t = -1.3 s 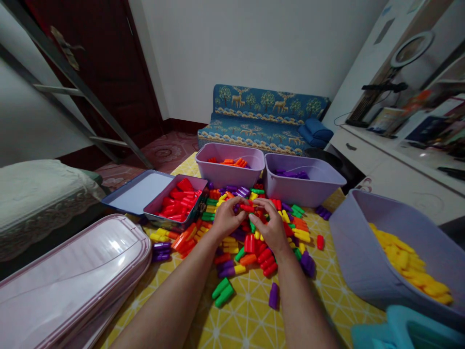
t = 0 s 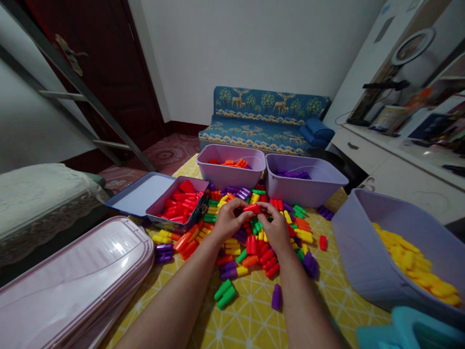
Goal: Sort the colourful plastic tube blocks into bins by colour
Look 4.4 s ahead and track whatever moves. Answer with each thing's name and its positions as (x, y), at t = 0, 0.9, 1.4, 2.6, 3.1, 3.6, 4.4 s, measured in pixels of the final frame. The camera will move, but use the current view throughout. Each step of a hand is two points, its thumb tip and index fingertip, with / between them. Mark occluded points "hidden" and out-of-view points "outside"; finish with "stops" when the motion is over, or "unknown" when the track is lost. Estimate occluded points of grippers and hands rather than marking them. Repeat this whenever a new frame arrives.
red tube blocks: (252, 208) (251, 207) (190, 179) hidden hidden hidden hidden
purple tube block: hidden hidden (243, 194) (243, 195) (274, 176) hidden hidden
left hand: (252, 211)/(249, 210) (247, 207)/(248, 209) (187, 185)/(195, 182) (241, 204)/(241, 206) (272, 179)/(277, 172) (283, 171)/(285, 172) (244, 214)/(245, 201)

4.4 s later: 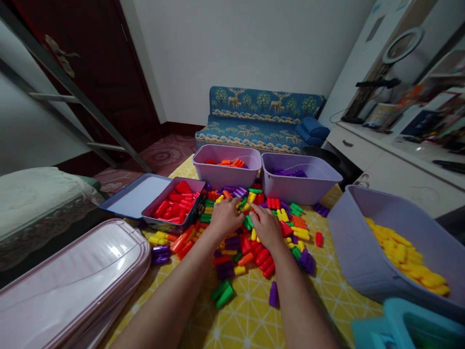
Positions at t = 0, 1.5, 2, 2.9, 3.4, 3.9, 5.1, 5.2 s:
yellow tube block: hidden (262, 199) (368, 211) hidden hidden hidden hidden hidden
joined yellow tube blocks: hidden hidden hidden hidden hidden (249, 213) (260, 205) (255, 208)
left hand: (241, 213)/(241, 200) (241, 209)/(245, 203) (241, 211)/(246, 205) (248, 215)/(247, 202) (246, 217)/(246, 201) (244, 209)/(244, 204) (240, 202)/(241, 202) (242, 205)/(243, 202)
right hand: (252, 212)/(247, 204) (267, 202)/(269, 195) (360, 212)/(362, 208) (254, 214)/(258, 200) (250, 219)/(246, 203) (249, 215)/(244, 208) (255, 205)/(257, 203) (253, 208)/(254, 206)

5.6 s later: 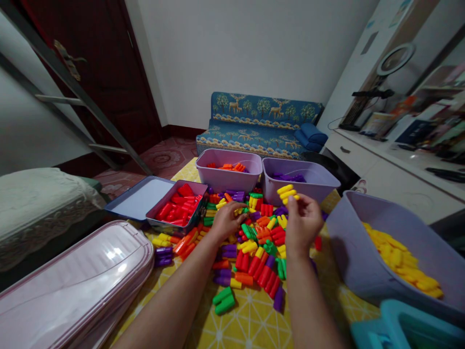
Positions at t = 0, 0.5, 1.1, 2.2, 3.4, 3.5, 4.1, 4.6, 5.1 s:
joined yellow tube blocks: (288, 194) (371, 223) hidden hidden hidden hidden hidden hidden hidden
yellow tube block: hidden hidden hidden (254, 213) (402, 234) hidden hidden hidden hidden
left hand: (246, 214)/(247, 207) (245, 215)/(247, 208) (246, 213)/(236, 210) (238, 207)/(239, 207) (247, 218)/(251, 214) (247, 218)/(251, 214) (250, 217)/(251, 209) (249, 216)/(248, 201) (248, 216)/(250, 203)
right hand: (294, 197)/(297, 196) (360, 217)/(359, 212) (264, 222)/(262, 214) (254, 215)/(253, 210) (396, 231)/(381, 218) (376, 219)/(357, 203) (256, 238)/(259, 211) (249, 221)/(250, 201) (248, 217)/(250, 202)

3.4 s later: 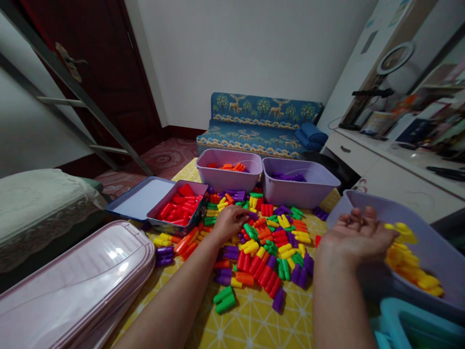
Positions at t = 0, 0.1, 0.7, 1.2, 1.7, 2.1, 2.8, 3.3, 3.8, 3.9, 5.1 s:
orange tube block: hidden hidden hidden (246, 210) (244, 209) (248, 210) (234, 202) (237, 202) (234, 166) hidden hidden
left hand: (248, 217)/(251, 214) (248, 218)/(251, 214) (251, 217)/(251, 208) (249, 216)/(248, 200) (248, 216)/(250, 203) (241, 213)/(248, 203) (236, 203)/(231, 201) (237, 204)/(235, 200) (233, 167)/(237, 162) (236, 170)/(236, 172) (241, 219)/(243, 212)
right hand: (395, 229)/(380, 217) (375, 218)/(356, 202) (256, 237)/(259, 210) (249, 220)/(250, 201) (248, 217)/(250, 201) (250, 216)/(250, 206) (250, 218)/(250, 196) (253, 220)/(247, 220) (252, 220)/(246, 218) (252, 220)/(246, 218) (245, 218)/(244, 211)

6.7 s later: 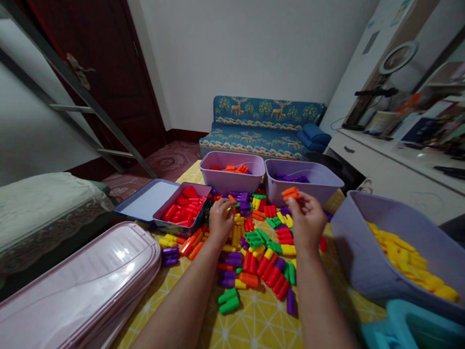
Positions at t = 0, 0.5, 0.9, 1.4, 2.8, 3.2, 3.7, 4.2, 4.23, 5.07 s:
orange tube block: (291, 194) (384, 235) stops
red tube block: hidden hidden hidden hidden hidden hidden (240, 207) (228, 196) (225, 193) hidden
left hand: (233, 207)/(238, 204) (237, 213)/(237, 200) (237, 214)/(240, 203) (235, 219)/(244, 205) (241, 216)/(243, 204) (243, 215)/(244, 205) (237, 210)/(241, 205) (229, 198)/(226, 193) (226, 196)/(224, 192) (222, 192)/(229, 189)
right hand: (291, 198)/(296, 193) (390, 224)/(381, 203) (280, 213)/(286, 207) (256, 221)/(257, 206) (253, 223)/(248, 205) (255, 217)/(253, 208) (259, 214)/(256, 208) stops

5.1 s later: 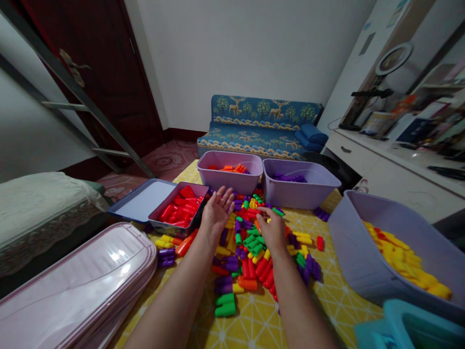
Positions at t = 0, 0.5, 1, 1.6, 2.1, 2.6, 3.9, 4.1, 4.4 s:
red tube block: hidden (241, 202) (201, 188) (201, 187) (201, 188) hidden hidden hidden hidden
yellow tube block: hidden hidden hidden hidden hidden (263, 218) (331, 208) (365, 215) (389, 225)
left hand: (219, 192)/(227, 189) (241, 203)/(239, 199) (203, 189)/(205, 184) (202, 191)/(204, 187) (202, 191)/(204, 188) (242, 209)/(238, 204) (239, 212)/(239, 207) stops
right hand: (258, 214)/(256, 209) (256, 211)/(254, 206) (256, 211)/(255, 209) (256, 211)/(254, 210) (256, 211)/(254, 210) (257, 215)/(258, 212) (334, 201)/(331, 201) (350, 208)/(363, 210) (373, 217)/(375, 205)

